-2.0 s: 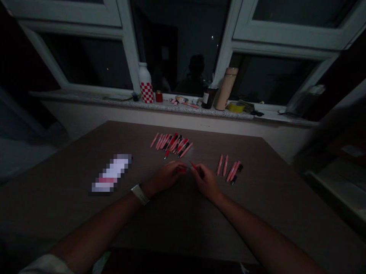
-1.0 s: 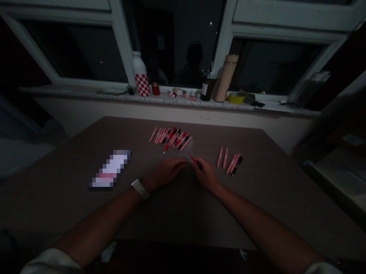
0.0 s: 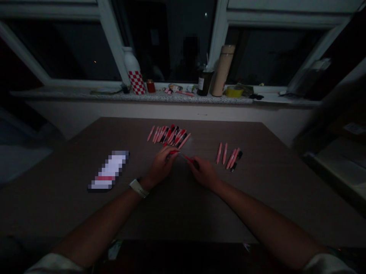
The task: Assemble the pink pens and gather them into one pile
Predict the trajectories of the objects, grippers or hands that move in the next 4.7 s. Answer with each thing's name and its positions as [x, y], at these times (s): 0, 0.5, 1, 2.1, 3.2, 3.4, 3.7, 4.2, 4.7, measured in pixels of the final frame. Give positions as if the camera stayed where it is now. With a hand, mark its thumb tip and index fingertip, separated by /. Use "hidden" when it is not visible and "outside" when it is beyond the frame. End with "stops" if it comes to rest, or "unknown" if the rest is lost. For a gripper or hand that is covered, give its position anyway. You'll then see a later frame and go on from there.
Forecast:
red pen: [189, 160] [183, 163] [183, 164] [184, 163] [184, 165] [186, 162] [194, 156] [189, 159] [188, 158]
left hand: [177, 154]/[180, 152] [183, 165]/[185, 162] [185, 167]/[186, 165] [183, 163]/[182, 164] [184, 164]/[182, 166] [183, 162]/[182, 161] [185, 165]/[185, 165] [185, 166]/[185, 162] [182, 161]/[183, 158]

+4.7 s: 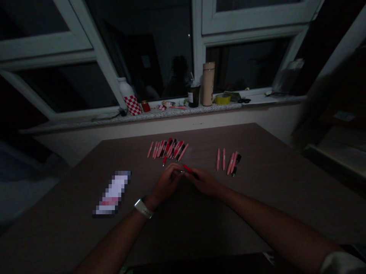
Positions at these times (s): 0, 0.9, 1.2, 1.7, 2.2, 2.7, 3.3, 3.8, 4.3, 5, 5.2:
left hand: [182, 173]/[183, 171] [174, 166]/[174, 165] [174, 167]/[173, 166] [177, 168]/[175, 168] [178, 169]/[177, 167] [179, 169]/[178, 165] [178, 168]/[180, 166] [179, 167]/[178, 166] [180, 168]/[181, 167] stops

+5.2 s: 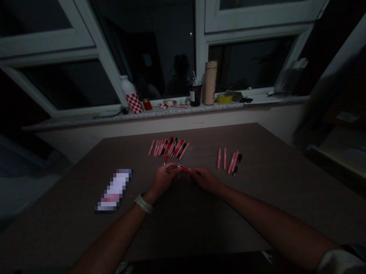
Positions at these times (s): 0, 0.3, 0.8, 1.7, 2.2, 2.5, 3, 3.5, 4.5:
red pen: [185, 170] [185, 170] [185, 170] [184, 170] [182, 170] [180, 169] [189, 165] [194, 164] [169, 157]
left hand: [182, 168]/[182, 167] [182, 169]/[182, 168] [183, 169]/[182, 169] [181, 167]/[180, 168] [178, 166]/[177, 166] [176, 165]/[175, 166] [178, 167]/[179, 170] [183, 171]/[184, 172] [167, 160]/[167, 164]
right hand: [187, 172]/[189, 178] [187, 172]/[189, 179] [186, 173]/[189, 177] [186, 174]/[190, 176] [185, 174]/[188, 176] [187, 170]/[189, 177] [208, 155]/[196, 161] [211, 155]/[204, 157] [204, 157]/[200, 160]

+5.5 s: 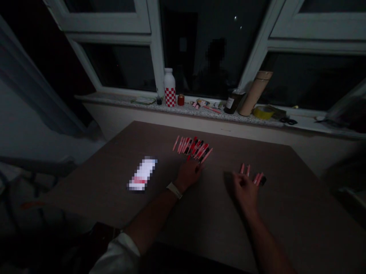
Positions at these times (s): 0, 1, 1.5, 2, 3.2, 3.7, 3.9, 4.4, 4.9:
pink pen: [242, 170] [242, 170] [235, 168] [221, 169] [211, 165] [211, 164] [210, 163] stops
left hand: [204, 166]/[199, 171] [206, 170]/[201, 174] [206, 171]/[202, 175] [205, 168]/[202, 157] [206, 168]/[203, 168] [204, 166]/[202, 167] [203, 165]/[202, 167] [199, 160]/[198, 169] [201, 162]/[199, 166]
right hand: [235, 174]/[234, 178] [233, 176]/[237, 177] [232, 176]/[238, 176] [226, 167]/[229, 168] [223, 157]/[225, 157] unknown

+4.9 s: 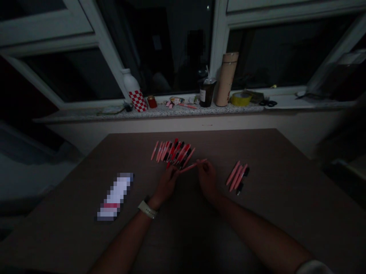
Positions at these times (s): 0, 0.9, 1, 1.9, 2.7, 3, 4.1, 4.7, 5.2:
pink pen: [192, 166] [193, 165] [192, 166] [194, 165] [205, 164] [211, 163] [200, 159] [202, 159] [208, 157]
left hand: [178, 171]/[178, 175] [179, 170]/[180, 176] [178, 169]/[179, 180] [178, 169]/[179, 178] [180, 175]/[185, 170] [178, 174]/[183, 170] stops
right hand: [199, 161]/[198, 164] [200, 160]/[198, 163] [200, 160]/[198, 164] [203, 160]/[200, 164] [199, 160]/[203, 163] [204, 159]/[206, 163] [192, 161]/[196, 163] [194, 160]/[197, 162] [201, 156]/[200, 159]

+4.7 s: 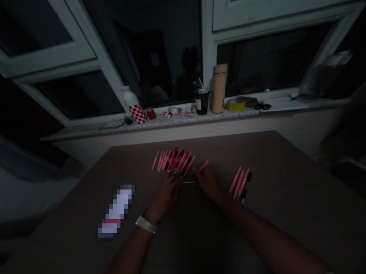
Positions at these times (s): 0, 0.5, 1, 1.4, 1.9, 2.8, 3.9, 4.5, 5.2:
pink pen: [202, 167] [209, 164] [191, 176] [189, 178] [189, 178] [191, 173] [207, 171] stops
thin pen refill: [188, 183] [188, 181] [184, 180] [180, 181] [182, 181] [182, 182] [189, 181] stops
left hand: [180, 186]/[186, 182] [178, 184]/[183, 181] [176, 183]/[182, 179] [174, 184]/[179, 180] [171, 185]/[176, 182] [172, 185]/[177, 181] [179, 194]/[181, 193] [180, 192]/[184, 190] [179, 193]/[182, 190]
right hand: [194, 168]/[198, 170] [201, 164]/[201, 167] [190, 178]/[187, 176] [188, 180]/[187, 180] [190, 180]/[188, 179] [190, 176]/[190, 175] [206, 172]/[205, 174] stops

